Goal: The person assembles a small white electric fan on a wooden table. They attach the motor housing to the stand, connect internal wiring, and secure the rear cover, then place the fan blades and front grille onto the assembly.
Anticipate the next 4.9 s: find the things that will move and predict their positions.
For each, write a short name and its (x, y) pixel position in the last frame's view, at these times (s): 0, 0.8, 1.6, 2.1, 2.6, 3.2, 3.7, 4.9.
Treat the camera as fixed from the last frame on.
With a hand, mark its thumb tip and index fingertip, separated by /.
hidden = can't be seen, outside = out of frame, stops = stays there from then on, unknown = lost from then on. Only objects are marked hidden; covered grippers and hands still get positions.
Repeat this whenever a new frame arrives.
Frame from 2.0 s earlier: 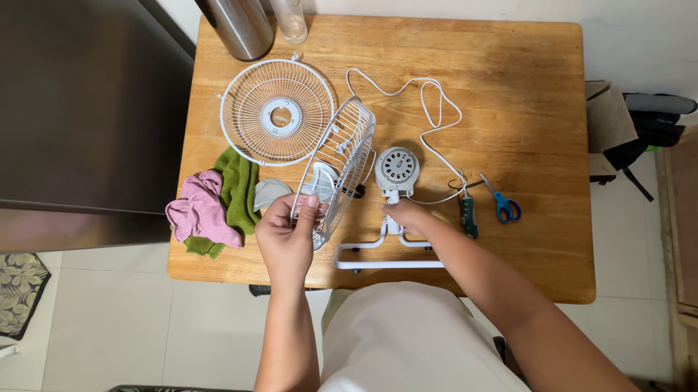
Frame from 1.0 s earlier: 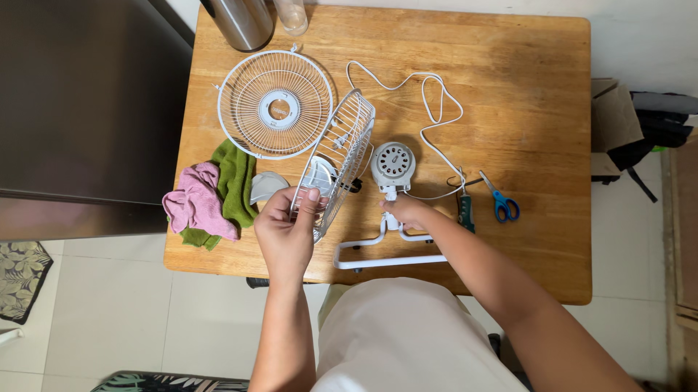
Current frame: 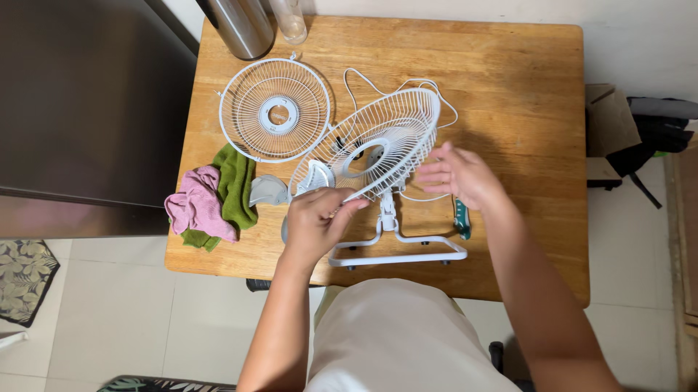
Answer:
white wire rear fan grille: (368, 152) (493, 132) (490, 148) stops
fan motor with white stand: (387, 203) (387, 203) (387, 204) (386, 191) (378, 182) (396, 161) (398, 174) (392, 175)
white vented motor cover: hidden hidden hidden hidden (380, 156) (403, 128) (406, 133) (409, 125)
left hand: (364, 203)/(359, 195) (405, 273)/(392, 244) (399, 263)/(402, 256) (387, 238)/(393, 233) (370, 258)/(376, 245) (477, 248)/(493, 240) (480, 282)/(500, 275) (424, 293)/(432, 295)
right hand: (448, 146)/(430, 155) (502, 167)/(489, 157) (393, 192)/(387, 138) (394, 178)/(394, 132) (396, 175)/(421, 133) (430, 162)/(433, 135) (429, 170)/(437, 135) (422, 170)/(459, 126)

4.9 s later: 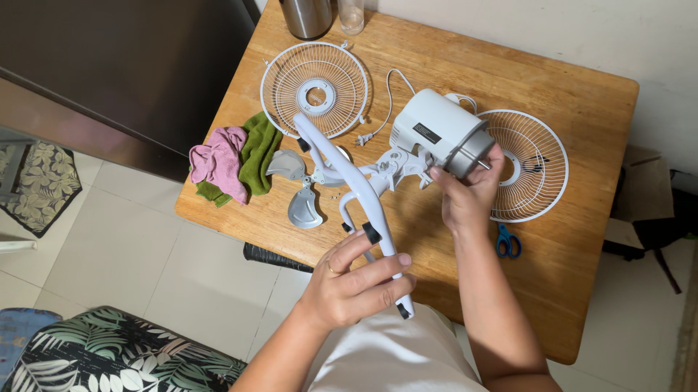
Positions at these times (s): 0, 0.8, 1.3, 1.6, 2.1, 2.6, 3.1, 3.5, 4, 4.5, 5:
fan motor with white stand: (401, 164) (411, 164) (408, 165) (408, 165) (411, 168) (405, 185) (406, 183) (400, 199) (401, 198) (407, 196) (405, 193)
white vented motor cover: (432, 125) (451, 119) (443, 121) (439, 123) (438, 123) (424, 139) (421, 144) (422, 180) (437, 186) (438, 177) (425, 176)
small white control knob: (452, 100) (477, 84) (465, 89) (463, 94) (469, 98) (439, 114) (433, 114) (437, 164) (471, 184) (470, 161) (454, 165)
left hand: (402, 280)/(408, 281) (399, 291)/(409, 315) (412, 298)/(415, 304) (403, 285)/(409, 285) (356, 253)/(363, 244) (357, 249)/(360, 243) (390, 244)/(376, 241) (401, 217)/(390, 129) (445, 228)/(403, 161) (430, 208)/(402, 171) (415, 205)/(398, 160)
right hand: (433, 171)/(480, 137) (442, 174)/(506, 134) (440, 172)/(493, 136) (438, 169)/(490, 137) (434, 169)/(496, 133) (418, 185)/(455, 162) (421, 190)/(456, 172) (420, 216)/(466, 222) (424, 203)/(491, 185) (425, 185)/(458, 153) (409, 200)/(433, 175)

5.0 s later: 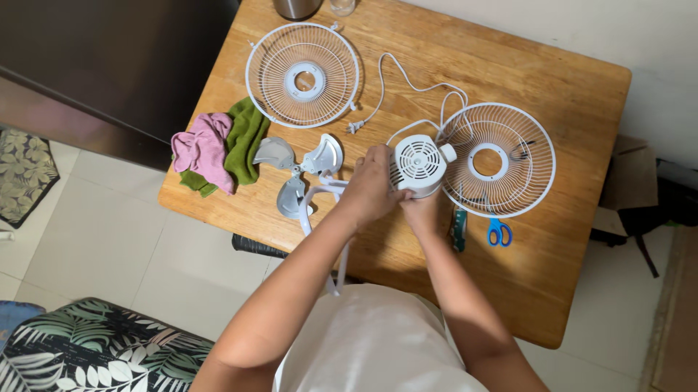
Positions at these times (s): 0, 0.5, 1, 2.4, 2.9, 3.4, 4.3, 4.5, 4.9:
fan motor with white stand: (397, 183) (403, 190) (390, 189) (381, 196) (381, 194) (392, 195) stops
white vented motor cover: (418, 166) (425, 177) (422, 173) (412, 185) (412, 181) (424, 185) stops
teal-handled screwdriver: (459, 225) (459, 225) (459, 225) hidden (459, 233) (472, 176) (468, 154) (467, 152) (477, 156)
small white control knob: (447, 154) (454, 170) (451, 165) (441, 174) (439, 170) (448, 178) hidden hidden hidden
left hand: (408, 195)/(390, 149) (400, 186)/(376, 143) (345, 208)/(349, 190) (403, 211)/(388, 174) (402, 205)/(387, 171) (412, 210)/(398, 180) stops
right hand: (400, 190)/(425, 164) (417, 208)/(431, 178) (410, 207)/(425, 177) (431, 215)/(451, 194) (459, 244)/(468, 235) (470, 185)/(484, 171) (452, 159)/(471, 157) (448, 158)/(475, 163) (454, 152)/(484, 179)

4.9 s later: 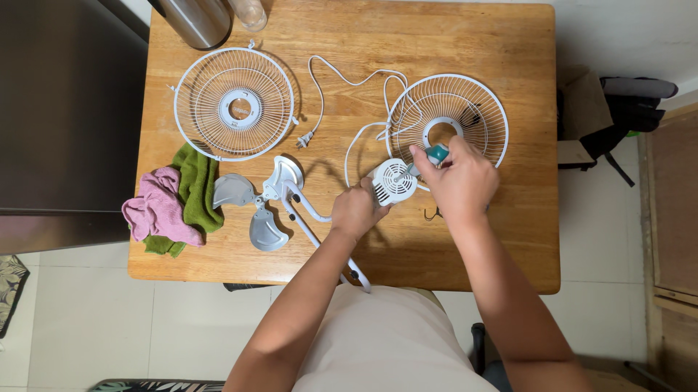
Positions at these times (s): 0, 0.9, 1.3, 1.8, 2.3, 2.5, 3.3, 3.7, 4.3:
teal-handled screwdriver: (432, 157) (412, 168) (399, 166) (412, 171) (423, 173) (421, 168) (432, 158) stops
right hand: (411, 149)/(447, 167) (409, 181)/(411, 164) (399, 177)/(396, 149) (413, 173)/(399, 155) (417, 186)/(406, 163) (413, 181)/(411, 159) (414, 171)/(412, 147) (416, 179)/(413, 153) (408, 176)/(416, 150)

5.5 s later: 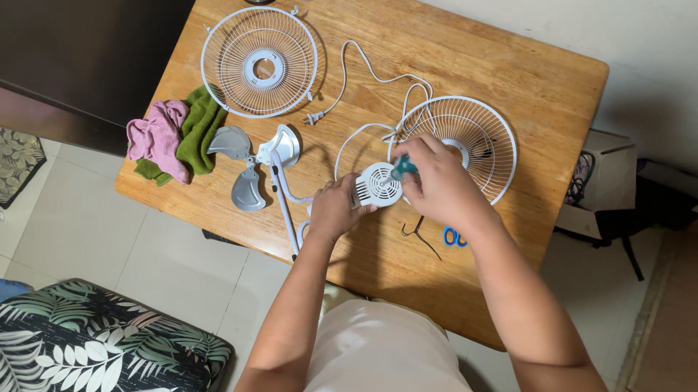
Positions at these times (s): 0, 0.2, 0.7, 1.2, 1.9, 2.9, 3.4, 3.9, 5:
fan motor with white stand: (351, 195) (352, 196) (351, 197) (349, 198) (347, 198) (357, 183) (348, 186) (343, 189) (342, 185)
white vented motor cover: (378, 185) (379, 185) (377, 186) (376, 188) (374, 188) (362, 168) (338, 175) (316, 183) (328, 178)
teal-handled screwdriver: (402, 168) (404, 173) (451, 196) (400, 246) (388, 236) stops
small white control knob: hidden hidden hidden hidden hidden (371, 165) (334, 173) hidden (379, 131)
left hand: (375, 211)/(358, 175) (376, 211)/(358, 175) (372, 212)/(356, 177) (371, 212)/(355, 179) (368, 216)/(352, 180) (350, 192)/(349, 171) (347, 192)/(348, 176) (345, 197)/(342, 174) (339, 211)/(321, 156)
right hand: (402, 179)/(400, 154) (399, 181)/(399, 159) (456, 191)/(463, 180) (400, 250)/(409, 240) (379, 215)/(386, 173) (375, 203)/(375, 146) (336, 206)/(333, 157) (303, 200)/(300, 175) (373, 140)/(376, 118)

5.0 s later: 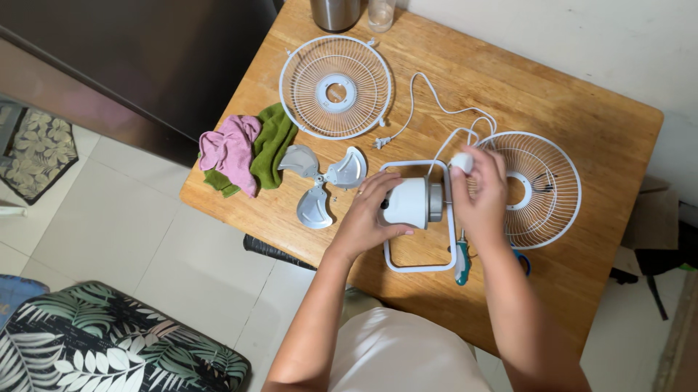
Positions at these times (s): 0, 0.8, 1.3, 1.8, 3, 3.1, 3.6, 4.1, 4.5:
white vented motor cover: (405, 203) (388, 198) (390, 197) (395, 197) (330, 197) (333, 201) (349, 202) stops
small white control knob: (461, 163) hidden hidden hidden hidden hidden (481, 215) stops
left hand: (411, 235)/(400, 181) (391, 232)/(370, 170) (392, 228)/(378, 173) (395, 229)/(382, 173) (336, 211)/(308, 178) (338, 208)/(309, 176) (360, 220)/(360, 176) (406, 227)/(396, 177) (409, 228)/(407, 200)
right hand: (455, 171)/(463, 151) (437, 217)/(450, 175) (413, 225)/(413, 175) (414, 228)/(414, 174) (413, 227)/(420, 167) (411, 227)/(421, 167) (409, 230)/(409, 175) (419, 226)/(433, 179) (424, 225)/(442, 181)

